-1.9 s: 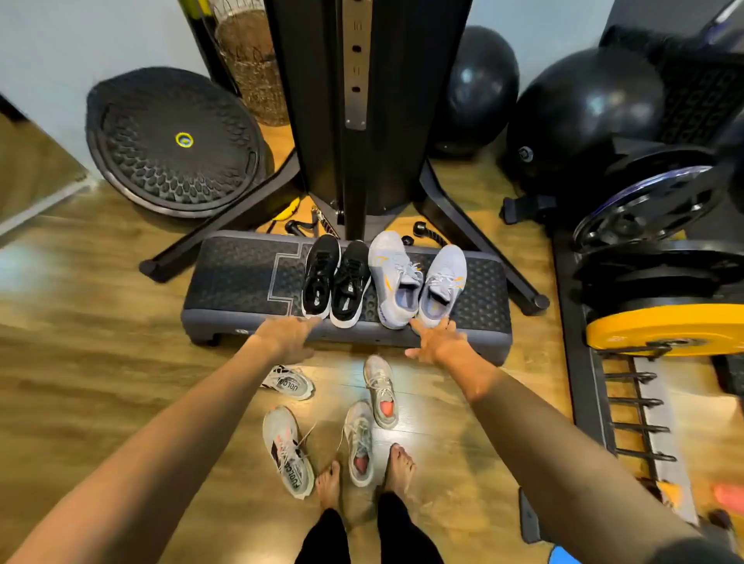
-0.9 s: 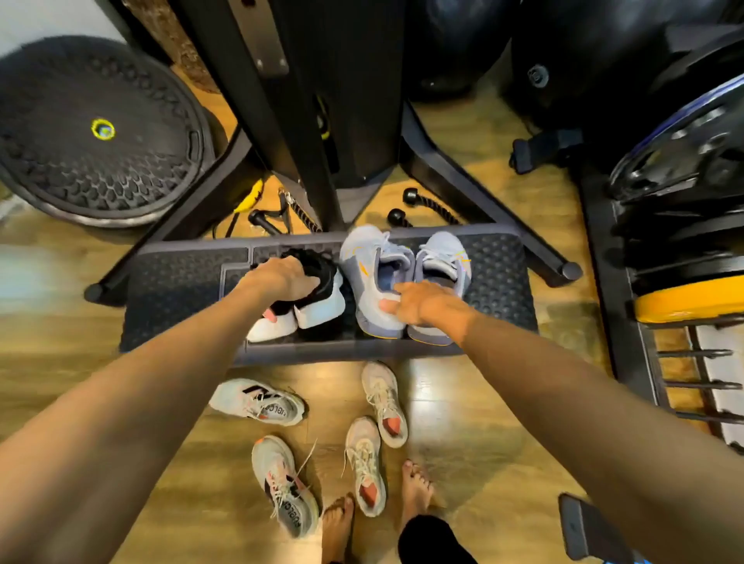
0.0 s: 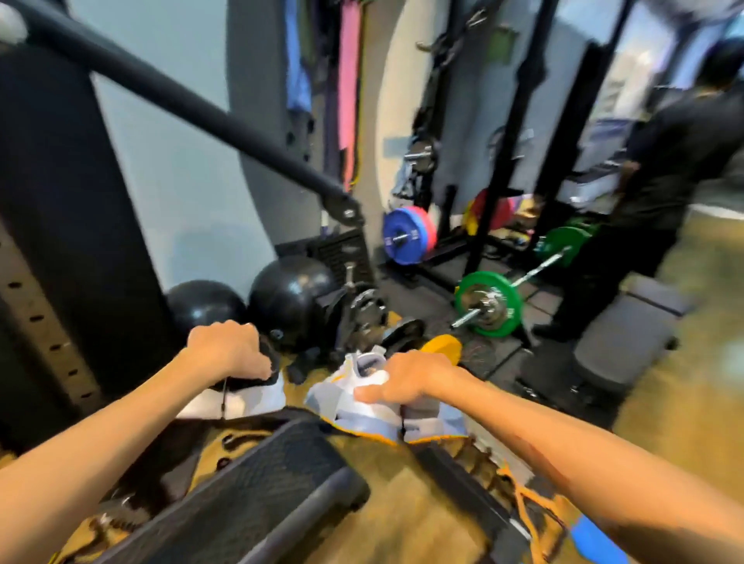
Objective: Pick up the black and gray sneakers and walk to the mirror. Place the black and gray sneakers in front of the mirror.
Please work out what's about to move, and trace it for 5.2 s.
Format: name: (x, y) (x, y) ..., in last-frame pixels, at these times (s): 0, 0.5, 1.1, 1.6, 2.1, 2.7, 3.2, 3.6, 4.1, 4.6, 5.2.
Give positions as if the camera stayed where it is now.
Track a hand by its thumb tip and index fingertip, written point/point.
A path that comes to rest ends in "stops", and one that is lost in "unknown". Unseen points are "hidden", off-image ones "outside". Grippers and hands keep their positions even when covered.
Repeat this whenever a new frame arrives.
pair of black sneakers: (238, 384) (650, 500) hidden hidden hidden hidden hidden hidden hidden hidden hidden
pair of lavender-gray sneakers: (384, 404) outside hidden hidden hidden hidden hidden hidden hidden hidden hidden
left hand: (276, 371)/(256, 352) outside/(686, 480) unknown
right hand: (358, 396)/(376, 394) outside unknown

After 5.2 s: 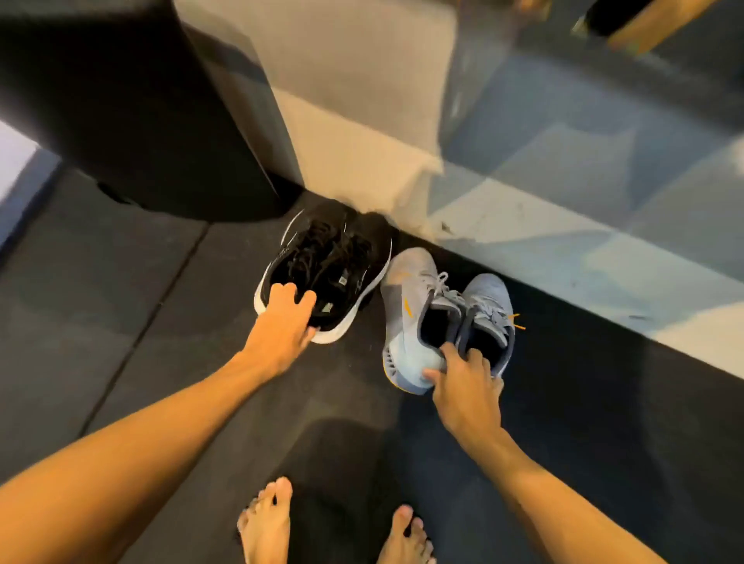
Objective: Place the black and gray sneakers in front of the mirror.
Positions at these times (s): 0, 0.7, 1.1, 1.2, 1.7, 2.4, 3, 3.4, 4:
pair of black sneakers: (324, 270) (321, 252) (321, 252) (321, 252) hidden hidden hidden hidden hidden
pair of lavender-gray sneakers: (444, 322) (510, 320) (510, 320) (510, 320) hidden hidden hidden hidden hidden
left hand: (310, 327)/(303, 304) (372, 320)/(364, 278) unknown
right hand: (426, 373)/(437, 357) (412, 330)/(418, 308) unknown

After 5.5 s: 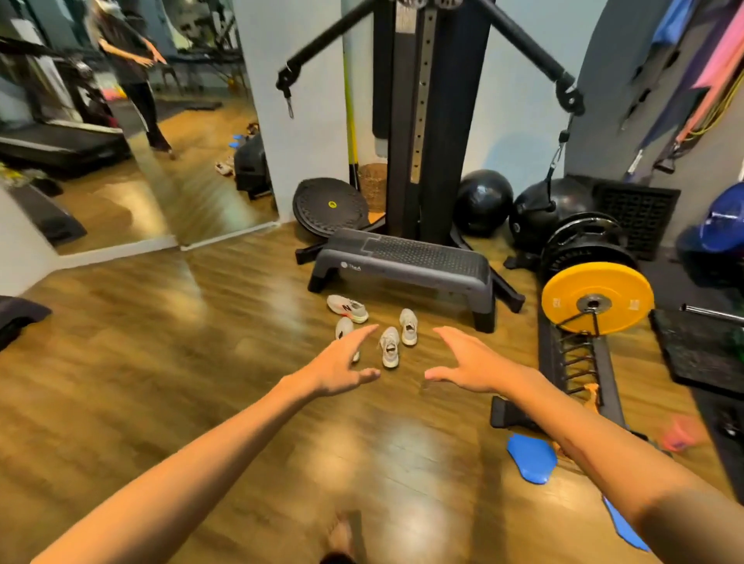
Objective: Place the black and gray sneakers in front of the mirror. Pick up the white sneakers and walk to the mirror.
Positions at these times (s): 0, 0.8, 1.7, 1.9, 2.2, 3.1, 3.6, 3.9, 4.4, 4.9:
white sneaker with pink insole: (389, 347) (389, 347) (391, 344) (390, 338) (383, 303) (350, 156) (357, 326) outside hidden hidden
white sneaker with pink insole: (408, 327) (408, 327) (408, 324) (407, 326) (402, 303) (368, 145) (336, 274) outside hidden hidden
left hand: (381, 373)/(374, 324) (401, 289)/(393, 281) (393, 360)/(393, 352) (391, 349)/(391, 342) (386, 300)/(383, 301) (348, 118)/(354, 128) (304, 274)/(322, 282) outside unknown
right hand: (423, 374)/(435, 326) (425, 287)/(428, 272) (412, 341)/(408, 334) (411, 332)/(406, 329) (402, 297)/(399, 298) (360, 115)/(365, 128) (309, 263)/(321, 271) outside unknown

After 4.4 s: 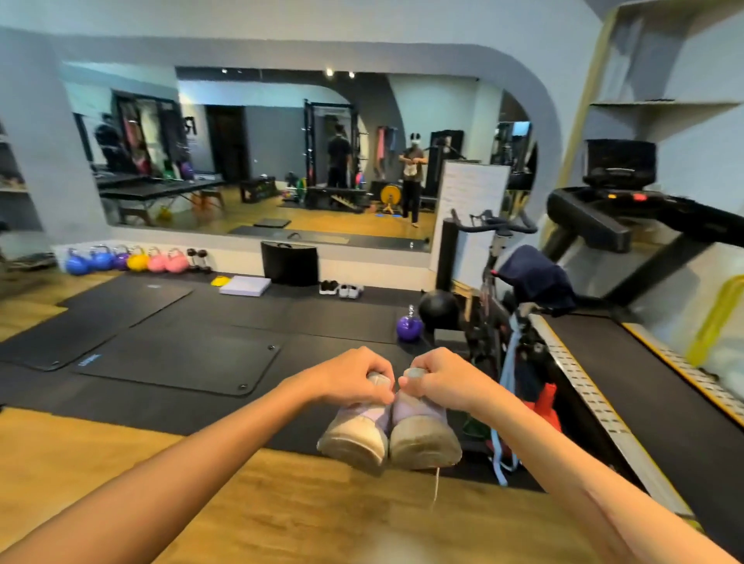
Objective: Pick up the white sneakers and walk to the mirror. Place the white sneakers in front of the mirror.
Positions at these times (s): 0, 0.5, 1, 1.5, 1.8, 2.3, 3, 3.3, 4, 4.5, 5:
white sneaker with pink insole: (358, 427) (349, 309) (343, 243) (364, 226) (365, 215) (362, 208) (369, 211) (368, 224) (371, 280) (369, 283) (370, 262)
white sneaker with pink insole: (422, 426) (382, 305) (365, 245) (381, 225) (379, 216) (375, 209) (379, 215) (377, 224) (378, 279) stops
left hand: (392, 400)/(392, 400) (361, 294)/(358, 292) (349, 239)/(353, 237) (366, 221)/(368, 220) (367, 213)/(368, 211) (365, 204)/(367, 205) (369, 209)/(372, 210) (368, 222)/(371, 223) (370, 284)/(371, 284) (369, 286)/(370, 286) (376, 228)/(378, 227)
right hand: (398, 382)/(410, 393) (363, 284)/(369, 289) (358, 234)/(361, 238) (376, 218)/(376, 219) (377, 211)/(378, 213) (373, 204)/(373, 206) (377, 211)/(376, 212) (375, 221)/(375, 221) (378, 283)/(378, 280) (374, 285)/(375, 286) (382, 224)/(381, 225)

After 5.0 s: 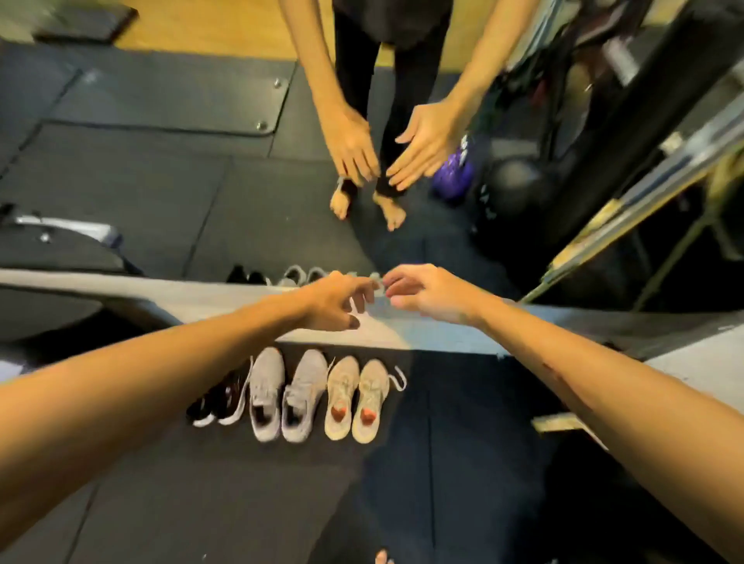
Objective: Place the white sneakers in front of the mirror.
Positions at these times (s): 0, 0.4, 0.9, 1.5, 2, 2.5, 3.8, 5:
left hand: (356, 324)/(368, 303) outside unknown
right hand: (396, 306)/(385, 290) outside unknown

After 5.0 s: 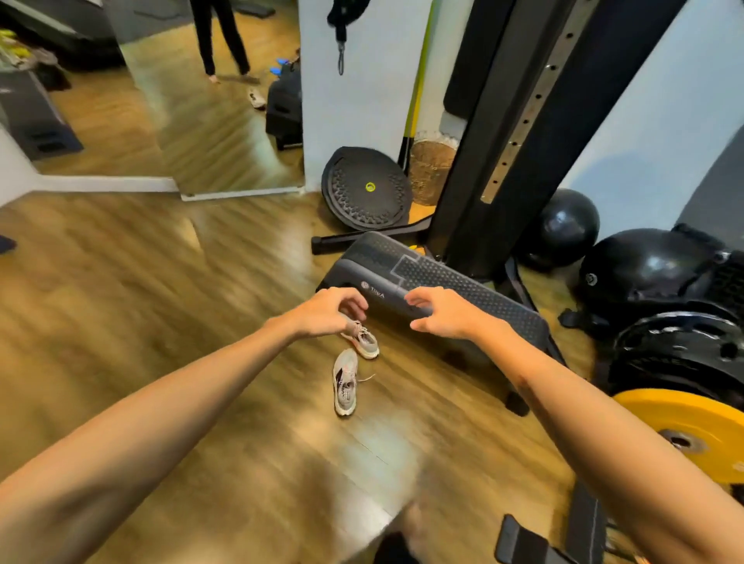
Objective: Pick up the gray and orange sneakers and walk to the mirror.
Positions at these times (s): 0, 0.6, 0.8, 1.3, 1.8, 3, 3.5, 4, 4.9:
gray and orange sneaker: (345, 381) (345, 381) (345, 381) (345, 381) (334, 355) outside hidden hidden hidden
gray and orange sneaker: (359, 337) (359, 337) (359, 337) (359, 337) (359, 343) outside hidden hidden hidden
left hand: (353, 335)/(365, 313) (357, 338)/(353, 328) (353, 360)/(351, 350) (354, 429)/(348, 427) (337, 348)/(337, 348) outside unknown
right hand: (409, 326)/(404, 299) (378, 315)/(374, 299) (371, 332)/(366, 319) (378, 357)/(365, 344) (359, 330)/(354, 331) outside unknown

